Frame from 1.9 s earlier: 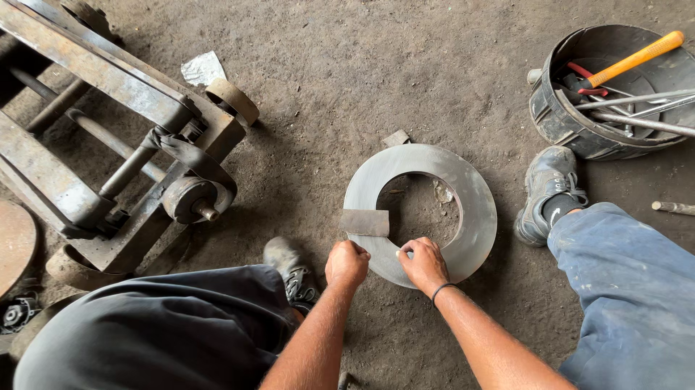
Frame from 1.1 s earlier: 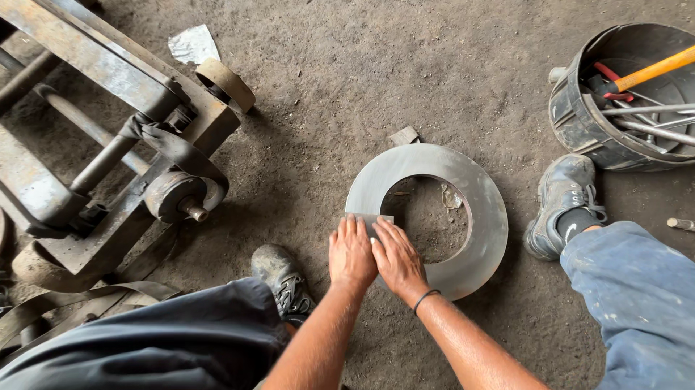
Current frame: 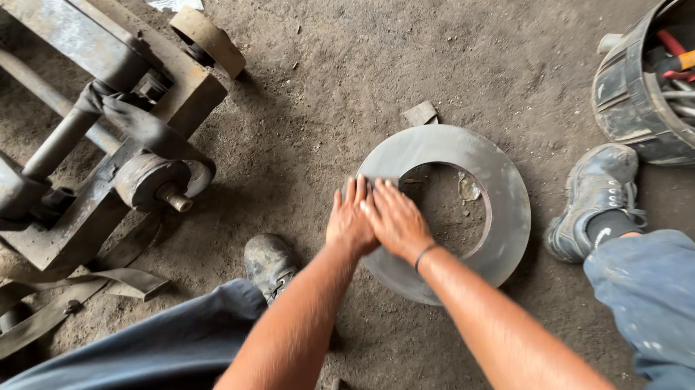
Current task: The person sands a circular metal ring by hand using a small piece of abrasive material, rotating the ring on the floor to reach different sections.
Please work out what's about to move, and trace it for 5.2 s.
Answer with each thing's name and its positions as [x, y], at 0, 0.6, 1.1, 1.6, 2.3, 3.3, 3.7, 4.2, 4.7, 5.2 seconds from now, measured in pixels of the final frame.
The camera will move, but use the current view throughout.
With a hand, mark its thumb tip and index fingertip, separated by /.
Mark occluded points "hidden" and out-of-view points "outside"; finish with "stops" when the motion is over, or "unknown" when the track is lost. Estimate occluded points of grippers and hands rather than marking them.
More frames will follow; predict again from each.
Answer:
piece of gray sandpaper: [376, 187] [377, 218] [378, 216] [377, 174] [378, 174] [375, 236] [377, 163] [374, 240] [383, 263] [385, 218]
left hand: [383, 216]/[372, 181] [384, 252]/[375, 213] [389, 250]/[377, 209] [388, 207]/[378, 174] [388, 211]/[377, 175] [385, 272]/[373, 233] [382, 195]/[374, 162] [385, 280]/[374, 239] [396, 308]/[385, 261] [398, 257]/[388, 218]
right hand: [365, 207]/[377, 188] [365, 248]/[383, 217] [369, 243]/[383, 215] [369, 186]/[383, 172] [371, 192]/[381, 183] [365, 270]/[379, 238] [369, 179]/[381, 167] [370, 276]/[381, 246] [378, 296]/[388, 265] [383, 242]/[388, 226]

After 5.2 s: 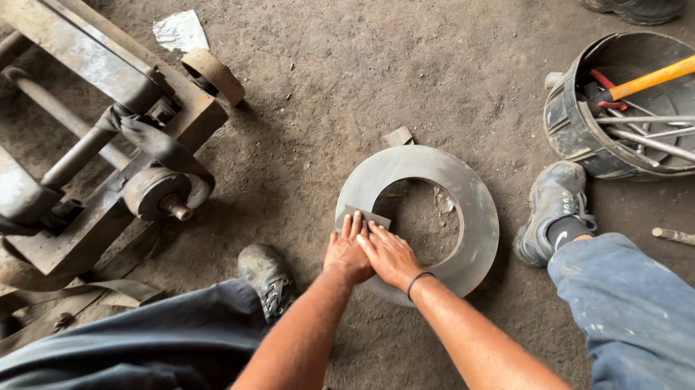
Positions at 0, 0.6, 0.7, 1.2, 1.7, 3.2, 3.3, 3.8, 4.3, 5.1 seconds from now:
piece of gray sandpaper: [364, 221] [361, 227] [361, 227] [361, 237] [358, 261] [360, 241] [359, 223] [360, 230] [357, 227] [363, 250]
left hand: [376, 254]/[367, 221] [374, 261]/[365, 226] [374, 263]/[365, 229] [370, 276]/[364, 240] [368, 302]/[358, 261] [371, 282]/[363, 242] [368, 261]/[361, 225] [352, 246]/[345, 230] [357, 231]/[347, 229] [363, 260]/[356, 257]
right hand: [362, 241]/[367, 229] [357, 246]/[367, 230] [357, 245]/[369, 229] [355, 263]/[365, 241] [353, 292]/[364, 267] [352, 272]/[365, 248] [351, 249]/[363, 230] [365, 250]/[364, 238] [363, 229]/[373, 232] [369, 249]/[378, 248]

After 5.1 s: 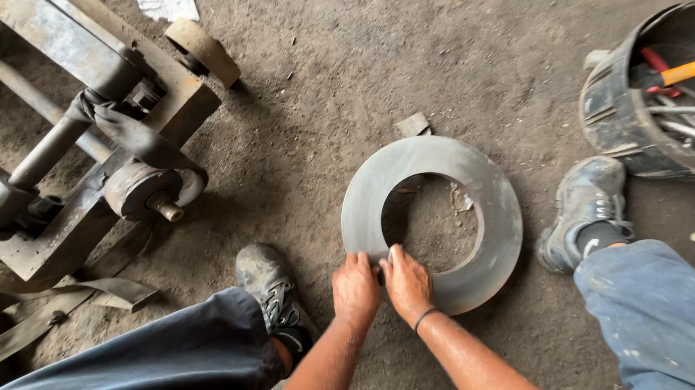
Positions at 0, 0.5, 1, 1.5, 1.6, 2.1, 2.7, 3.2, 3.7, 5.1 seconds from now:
piece of gray sandpaper: [375, 259] [367, 251] [360, 215] [371, 255] [366, 233] [375, 268] [384, 274] [376, 213] [370, 217] [368, 237]
left hand: [375, 270]/[367, 267] [369, 258]/[357, 254] [360, 226]/[349, 225] [369, 268]/[358, 263] [363, 246]/[353, 243] [363, 277]/[361, 272] [371, 281]/[369, 272] [371, 227]/[364, 219] [360, 226]/[357, 222] [359, 244]/[356, 241]
right hand: [381, 259]/[392, 258] [373, 251]/[382, 247] [365, 219]/[375, 216] [374, 263]/[382, 258] [371, 243]/[378, 239] [378, 279]/[386, 275] [395, 286]/[391, 277] [380, 225]/[386, 219] [379, 228]/[378, 222] [371, 249]/[373, 240]

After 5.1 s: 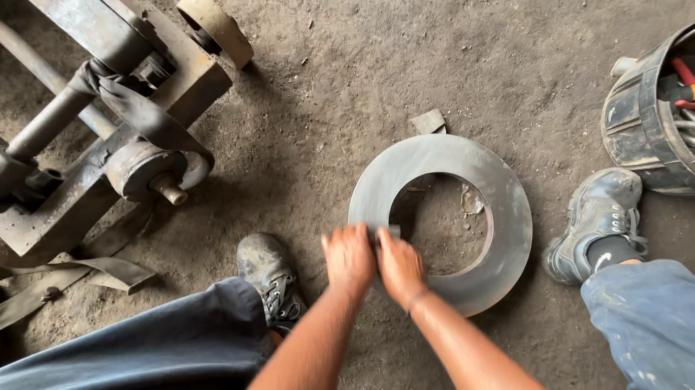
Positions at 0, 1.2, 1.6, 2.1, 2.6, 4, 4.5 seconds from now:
piece of gray sandpaper: [376, 232] [389, 256] [381, 212] [393, 265] [402, 275] [378, 254] [380, 260]
left hand: [366, 238]/[363, 235] [379, 266]/[374, 260] [370, 217]/[368, 214] [375, 277]/[375, 272] [399, 268]/[380, 263] [354, 249]/[345, 251] [350, 250]/[364, 257]
right hand: [379, 244]/[381, 235] [394, 272]/[395, 269] [388, 219]/[387, 216] [391, 292]/[392, 280] [415, 311]/[426, 298] [498, 287]/[513, 297] [499, 282]/[501, 278]

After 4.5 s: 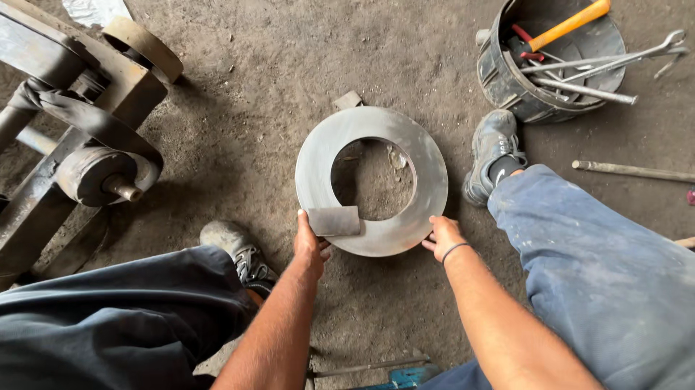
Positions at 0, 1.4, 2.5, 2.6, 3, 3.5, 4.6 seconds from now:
flat metal ring: [371, 181] [348, 174] stops
piece of gray sandpaper: [332, 221] [291, 186] stops
left hand: [301, 211]/[318, 222] [367, 248]/[363, 221] [362, 228]/[350, 234] [365, 225]/[354, 234] [359, 243]/[348, 249] [355, 238]/[346, 235] [345, 225]/[321, 195]
right hand: [432, 216]/[435, 216] [380, 244]/[373, 222] [379, 236]/[376, 236] [376, 233]/[377, 240] [375, 246]/[374, 248] [377, 247]/[368, 243] [369, 243]/[376, 222]

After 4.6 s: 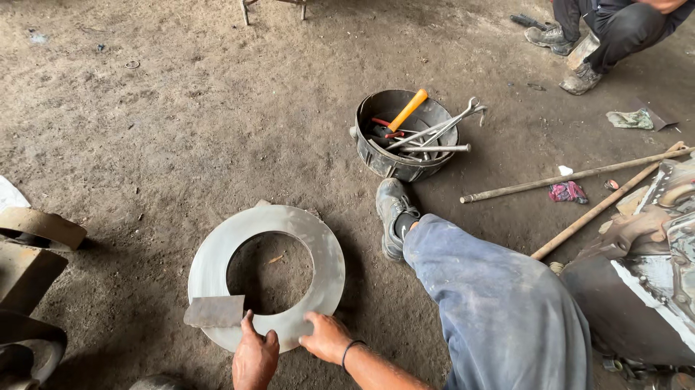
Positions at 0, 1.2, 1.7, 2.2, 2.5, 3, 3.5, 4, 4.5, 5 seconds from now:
left hand: [271, 332]/[242, 310] [272, 320]/[260, 321] [276, 329]/[262, 328] [280, 333]/[268, 334] [283, 335]/[277, 346] [285, 343]/[275, 350] [278, 331]/[268, 329] [270, 324]/[262, 332] [287, 347]/[277, 353] [286, 344]/[280, 353]
right hand: [301, 340]/[305, 316] [293, 340]/[305, 341] [296, 339]/[306, 321] [295, 338]/[307, 317] [295, 342]/[303, 343] [295, 344]/[302, 345] [295, 339]/[302, 327] [292, 341]/[302, 347] stops

